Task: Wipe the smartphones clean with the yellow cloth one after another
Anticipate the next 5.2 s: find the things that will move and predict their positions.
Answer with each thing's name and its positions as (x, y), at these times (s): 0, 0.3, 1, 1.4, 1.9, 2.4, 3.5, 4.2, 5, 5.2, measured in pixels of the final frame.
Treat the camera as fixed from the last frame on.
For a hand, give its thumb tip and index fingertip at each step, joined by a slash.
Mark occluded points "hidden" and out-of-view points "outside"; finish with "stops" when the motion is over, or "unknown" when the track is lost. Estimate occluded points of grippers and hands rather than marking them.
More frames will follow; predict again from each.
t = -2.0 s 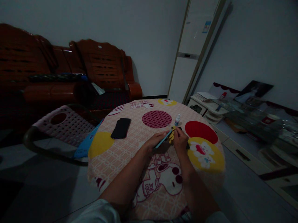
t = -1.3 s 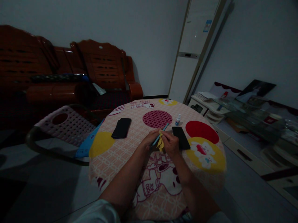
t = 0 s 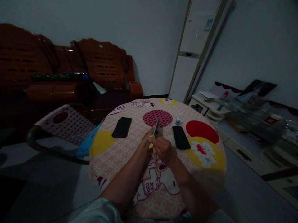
yellow cloth: (151, 142) (149, 145) (155, 146) (155, 145) (154, 145) (155, 145) (154, 147) (154, 147) (163, 139) (162, 140)
right hand: (154, 144)/(148, 140) (152, 146)/(146, 144) (157, 141)/(152, 139) (157, 140)/(152, 137) (157, 140)/(152, 137) (158, 140)/(153, 137) (156, 140)/(151, 137) (157, 140)/(152, 138) (168, 134)/(164, 131) (165, 135)/(160, 132)

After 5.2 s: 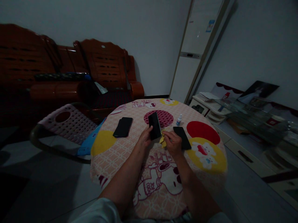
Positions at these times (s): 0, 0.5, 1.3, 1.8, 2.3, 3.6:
yellow cloth: (163, 140) (164, 138) (162, 141) (163, 141) (163, 141) (156, 148)
teal-edged smartphone: (155, 126) (160, 132) (161, 133) (161, 134) (160, 134) hidden
left hand: (154, 127)/(155, 123) (161, 130)/(162, 129) stops
right hand: (166, 136)/(161, 132) (167, 134)/(162, 130) (165, 136)/(161, 132) (168, 135)/(164, 131) (167, 135)/(164, 132) (158, 142)/(153, 139)

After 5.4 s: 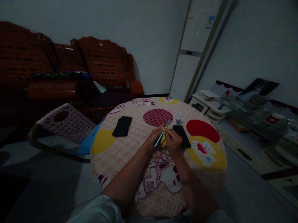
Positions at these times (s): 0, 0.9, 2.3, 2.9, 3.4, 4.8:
yellow cloth: (163, 138) (163, 139) (157, 143) (158, 143) (171, 136) (162, 144)
teal-edged smartphone: hidden (161, 134) (158, 131) (159, 133) (160, 137) (165, 126)
right hand: (167, 134)/(162, 129) (167, 134)/(163, 129) (159, 139)/(154, 135) (160, 138)/(156, 134) (175, 130)/(173, 126) (162, 134)/(168, 123)

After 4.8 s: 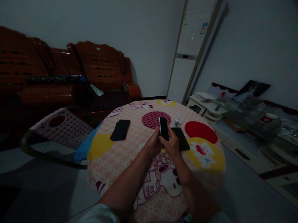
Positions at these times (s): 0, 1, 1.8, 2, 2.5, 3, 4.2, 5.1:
yellow cloth: (163, 149) (163, 149) (156, 140) (156, 140) (164, 139) (164, 139) (158, 142) (172, 134)
teal-edged smartphone: (164, 129) (178, 135) (181, 137) stops
black smartphone: (121, 130) (121, 130) (122, 127) (125, 129) (146, 124) (153, 127) (164, 134) (164, 145)
left hand: (160, 127)/(168, 129) (147, 126)/(145, 122) (126, 130)/(117, 128) (127, 130)/(121, 128) (145, 126)/(145, 124) (151, 127)/(155, 124) (158, 128)/(165, 134) (164, 134)/(172, 140)
right hand: (161, 137)/(167, 126) (176, 138)/(180, 132) (157, 144)/(158, 137) (162, 141)/(158, 137) (167, 136)/(164, 134) (165, 137)/(164, 134) (159, 140)/(155, 138) (175, 133)/(172, 129)

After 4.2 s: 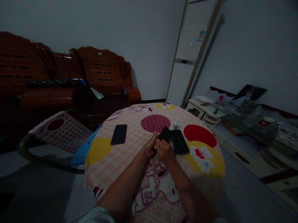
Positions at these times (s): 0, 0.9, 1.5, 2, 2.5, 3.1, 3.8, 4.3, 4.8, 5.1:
yellow cloth: (157, 146) (170, 137) (171, 138) (170, 139) (170, 140) (156, 151) (157, 149) (161, 147) (170, 140) (159, 147)
black smartphone: (163, 138) (163, 149) (162, 144) (160, 140) (158, 140) (153, 136) (157, 138) (159, 141) (161, 147) (161, 142)
left hand: (157, 131)/(164, 137) (163, 138)/(171, 144) (160, 136)/(169, 140) (155, 132)/(165, 137) (154, 132)/(163, 136) (148, 128)/(157, 132) (153, 132)/(159, 136) (157, 136)/(162, 139) (161, 139)/(166, 144) (158, 135)/(162, 141)
right hand: (158, 144)/(154, 141) (174, 136)/(171, 133) (174, 136)/(171, 134) (173, 137)/(169, 136) (173, 137)/(170, 133) (156, 146)/(152, 145) (157, 146)/(153, 144) (161, 143)/(158, 140) (170, 138)/(170, 133) (161, 142)/(158, 140)

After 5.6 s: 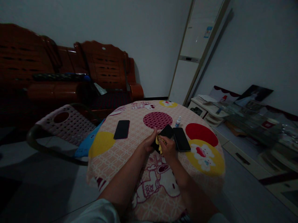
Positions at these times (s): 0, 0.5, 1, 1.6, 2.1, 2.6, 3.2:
yellow cloth: (159, 144) (160, 144) (160, 144) (160, 143) (162, 142) stops
black smartphone: (163, 137) (155, 129) (155, 128) (155, 127) (159, 130) (162, 133) (161, 133)
left hand: (157, 128)/(165, 135) (145, 124)/(157, 125) (144, 124)/(156, 124) (145, 124)/(157, 124) (150, 125)/(161, 125) (154, 126)/(164, 129) (158, 129)/(164, 132)
right hand: (160, 140)/(157, 136) (160, 140)/(157, 138) (161, 139)/(157, 136) (160, 139)/(157, 136) (163, 138)/(160, 135) (166, 137)/(163, 134) (165, 137)/(162, 135)

